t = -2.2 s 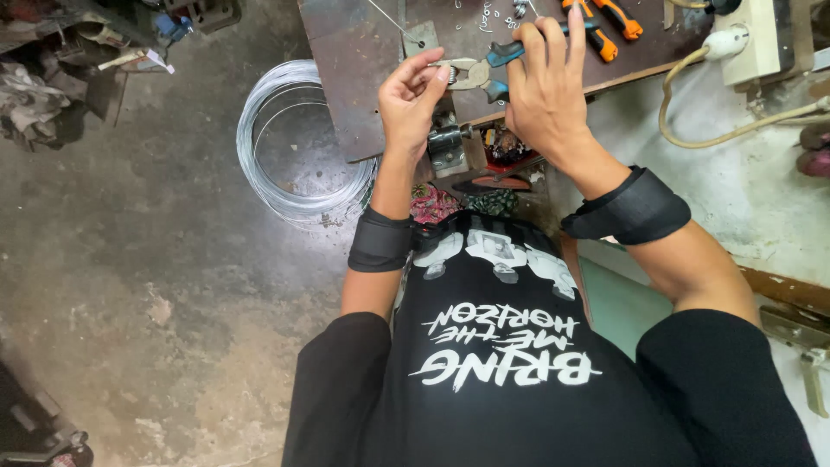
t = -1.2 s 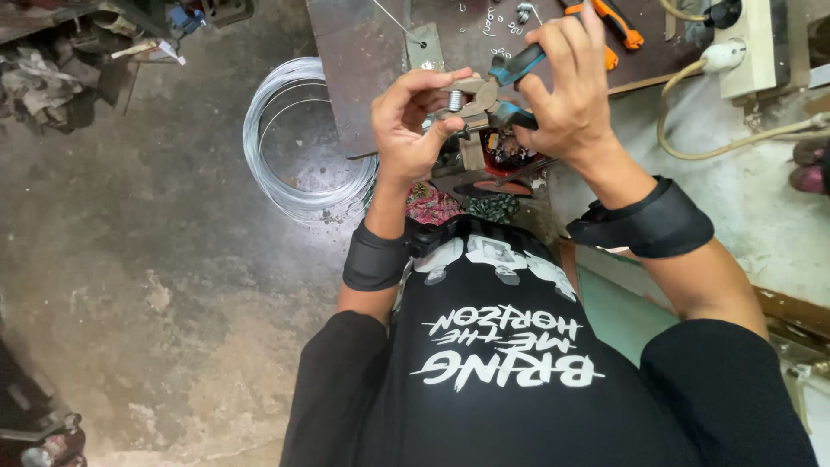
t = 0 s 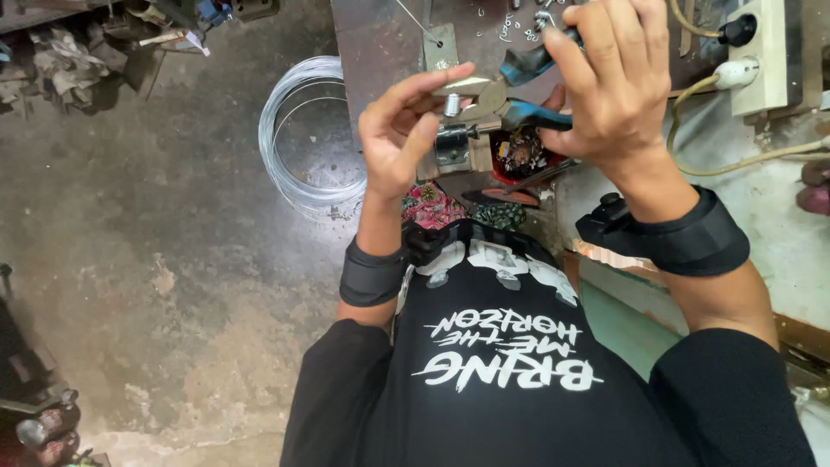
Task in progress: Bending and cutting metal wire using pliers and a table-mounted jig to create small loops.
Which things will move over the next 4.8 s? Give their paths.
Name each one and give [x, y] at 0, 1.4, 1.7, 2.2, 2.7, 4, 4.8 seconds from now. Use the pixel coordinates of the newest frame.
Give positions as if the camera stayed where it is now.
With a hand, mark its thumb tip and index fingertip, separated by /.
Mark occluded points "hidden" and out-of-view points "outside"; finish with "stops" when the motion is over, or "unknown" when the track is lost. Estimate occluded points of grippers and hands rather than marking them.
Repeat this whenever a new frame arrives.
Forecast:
left hand: [438, 122]/[436, 75] [459, 117]/[446, 79] [464, 116]/[450, 67] [461, 114]/[452, 74] [454, 109]/[450, 62] [449, 106]/[440, 79] [443, 107]/[438, 90]
right hand: [543, 106]/[562, 35] [557, 111]/[563, 63] [559, 134]/[561, 90] [555, 120]/[551, 49] [560, 121]/[553, 55] [570, 110]/[565, 50] [562, 114]/[561, 82]

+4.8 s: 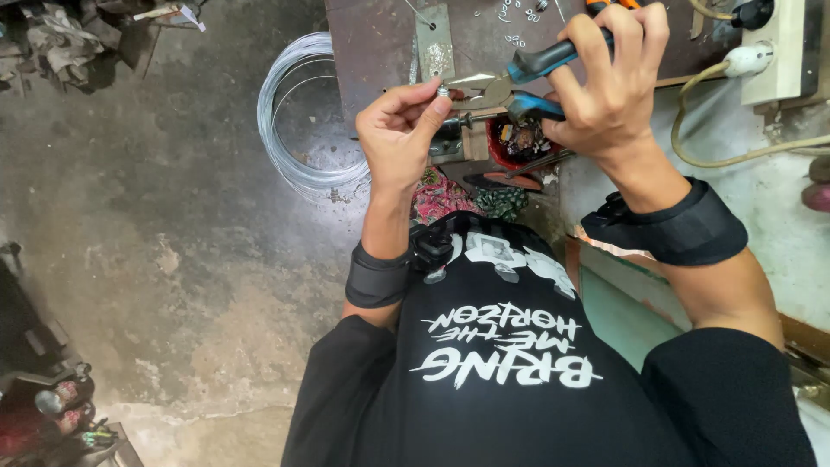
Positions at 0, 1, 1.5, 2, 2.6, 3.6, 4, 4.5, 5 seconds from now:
blue-handled combination pliers: [525, 87] [525, 102] [524, 110] [525, 112] [565, 38] [529, 56] [529, 54] [527, 44] [526, 69]
small coiled wire spring: [442, 93] [442, 112] [443, 113] [444, 111] [456, 97] [481, 77] [486, 81] [479, 74] [487, 80]
left hand: [442, 100]/[438, 82] [440, 118]/[439, 99] [438, 118]/[438, 101] [439, 119]/[441, 101] [454, 107]/[451, 79] [486, 80]/[476, 59] [487, 84]/[473, 52] [487, 80]/[471, 52] [489, 87]/[474, 51]
right hand: [570, 108]/[569, 74] [565, 106]/[540, 54] [564, 115]/[543, 73] [564, 123]/[555, 96] [563, 68]/[577, 62] [528, 80]/[547, 70] [527, 78]/[547, 65] [528, 70]/[550, 59] [493, 88]/[504, 67]

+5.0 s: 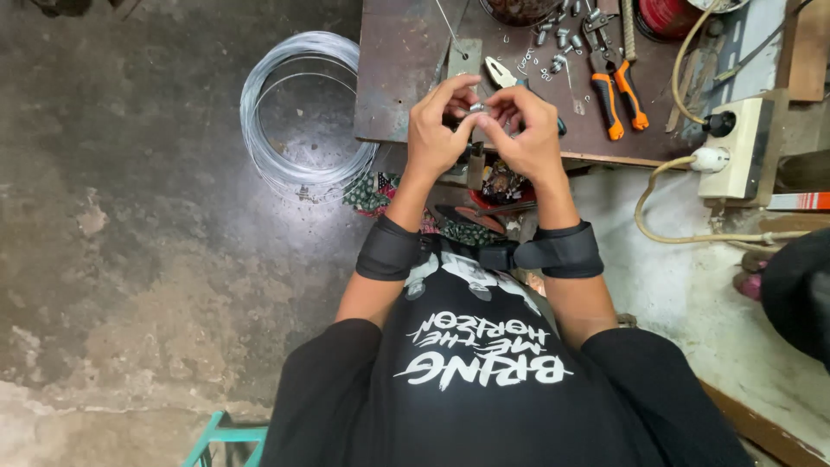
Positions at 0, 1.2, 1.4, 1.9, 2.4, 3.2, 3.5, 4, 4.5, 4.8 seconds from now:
long strand of silver wire: [447, 23] [447, 23] [447, 23] [414, 3] [352, 32] [121, 105] [191, 105] [416, 130] [437, 136] [437, 139]
left hand: [478, 115]/[474, 78] [443, 95]/[444, 64] [438, 93]/[442, 68] [460, 57]/[460, 45] [446, 55]/[440, 49] [96, 137]/[109, 114] [237, 121]/[212, 104] [420, 155]/[426, 139] [435, 162]/[437, 137] [441, 160]/[442, 141]
right hand: [480, 116]/[494, 101] [452, 114]/[458, 93] [458, 108]/[469, 88] [466, 101]/[483, 102] [468, 114]/[486, 120] [485, 117]/[499, 121] [488, 119]/[502, 126] [468, 103]/[487, 108] stops

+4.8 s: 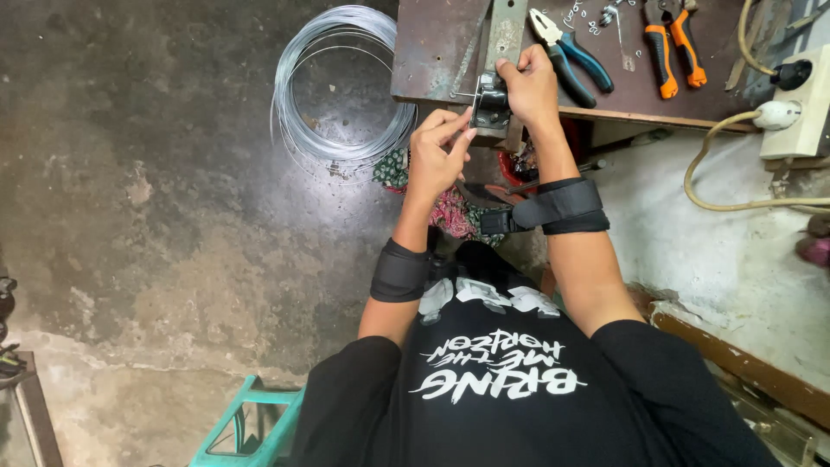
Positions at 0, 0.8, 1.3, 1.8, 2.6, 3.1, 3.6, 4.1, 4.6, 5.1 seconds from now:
left hand: [473, 130]/[476, 109] [477, 109]/[475, 87] [474, 100]/[475, 90] [470, 104]/[476, 85] [471, 109]/[475, 90] [471, 110]/[474, 89] [477, 110]/[481, 91] [478, 110]/[480, 88] [483, 112]/[486, 92] [481, 116]/[482, 96]
right hand: [502, 61]/[523, 71] [504, 62]/[524, 73] [502, 62]/[522, 73] [501, 70]/[517, 74] [513, 78]/[494, 82] [512, 82]/[516, 57] [523, 98]/[529, 39] [523, 98]/[533, 40] [515, 116]/[528, 42] [508, 121]/[521, 47]

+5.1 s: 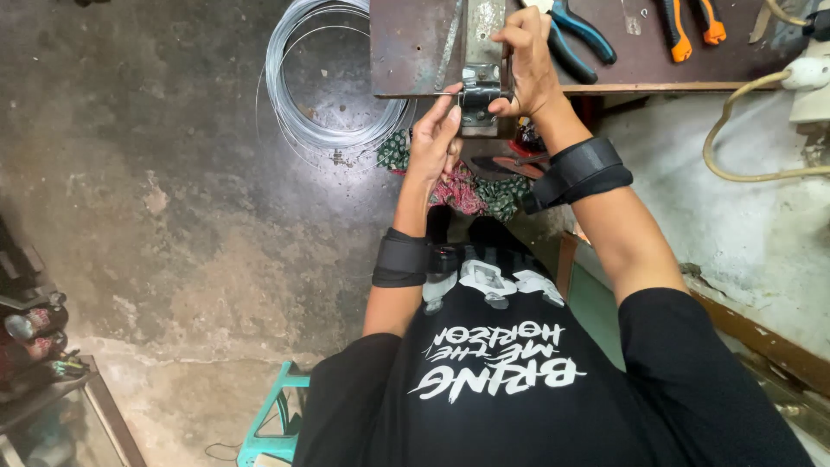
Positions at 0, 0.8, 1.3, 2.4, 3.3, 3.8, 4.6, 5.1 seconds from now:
long strand of silver wire: [460, 104] [458, 105] [451, 106] [454, 116] [445, 110] stops
metal crank handle of the winding jig: [511, 88] [509, 95] [502, 104] [503, 133] [495, 130] [503, 105] [506, 97] [501, 113]
left hand: [458, 112]/[460, 86] [457, 114]/[459, 87] [450, 112]/[450, 92] [450, 119]/[450, 109] [443, 117]/[440, 97] [443, 113]/[448, 99] [443, 112]/[451, 105] [444, 116]/[447, 106]
right hand: [487, 116]/[495, 30] [495, 105]/[513, 56] [485, 95]/[477, 93] [494, 154]/[507, 141] [478, 146]/[499, 101] [490, 114]/[492, 88] [492, 114]/[501, 87] [483, 119]/[481, 101]

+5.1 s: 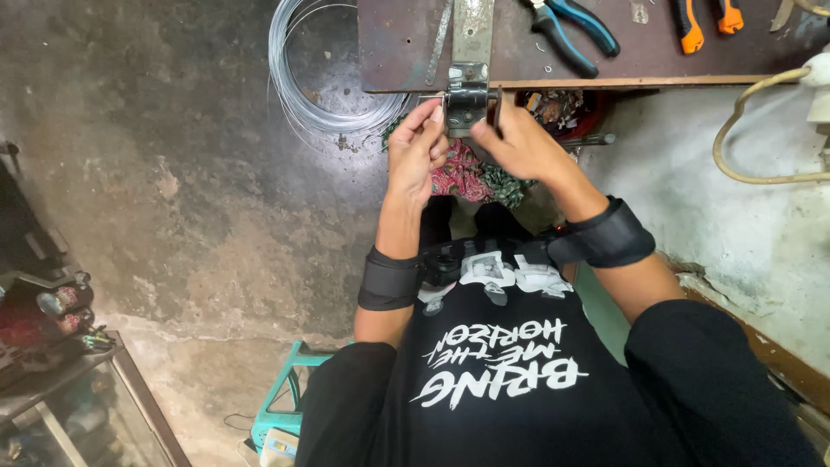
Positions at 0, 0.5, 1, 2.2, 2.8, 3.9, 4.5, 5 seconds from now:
metal crank handle of the winding jig: [498, 113] [499, 134] [513, 100] [505, 107] [531, 94] [521, 54] [511, 43] [492, 43]
right hand: [478, 121]/[478, 98] [475, 171]/[513, 145] [493, 90]/[510, 85] [518, 117]/[504, 114] [502, 105]/[513, 81] [503, 88]/[512, 84] [495, 81]/[507, 84] [486, 73]/[488, 86]

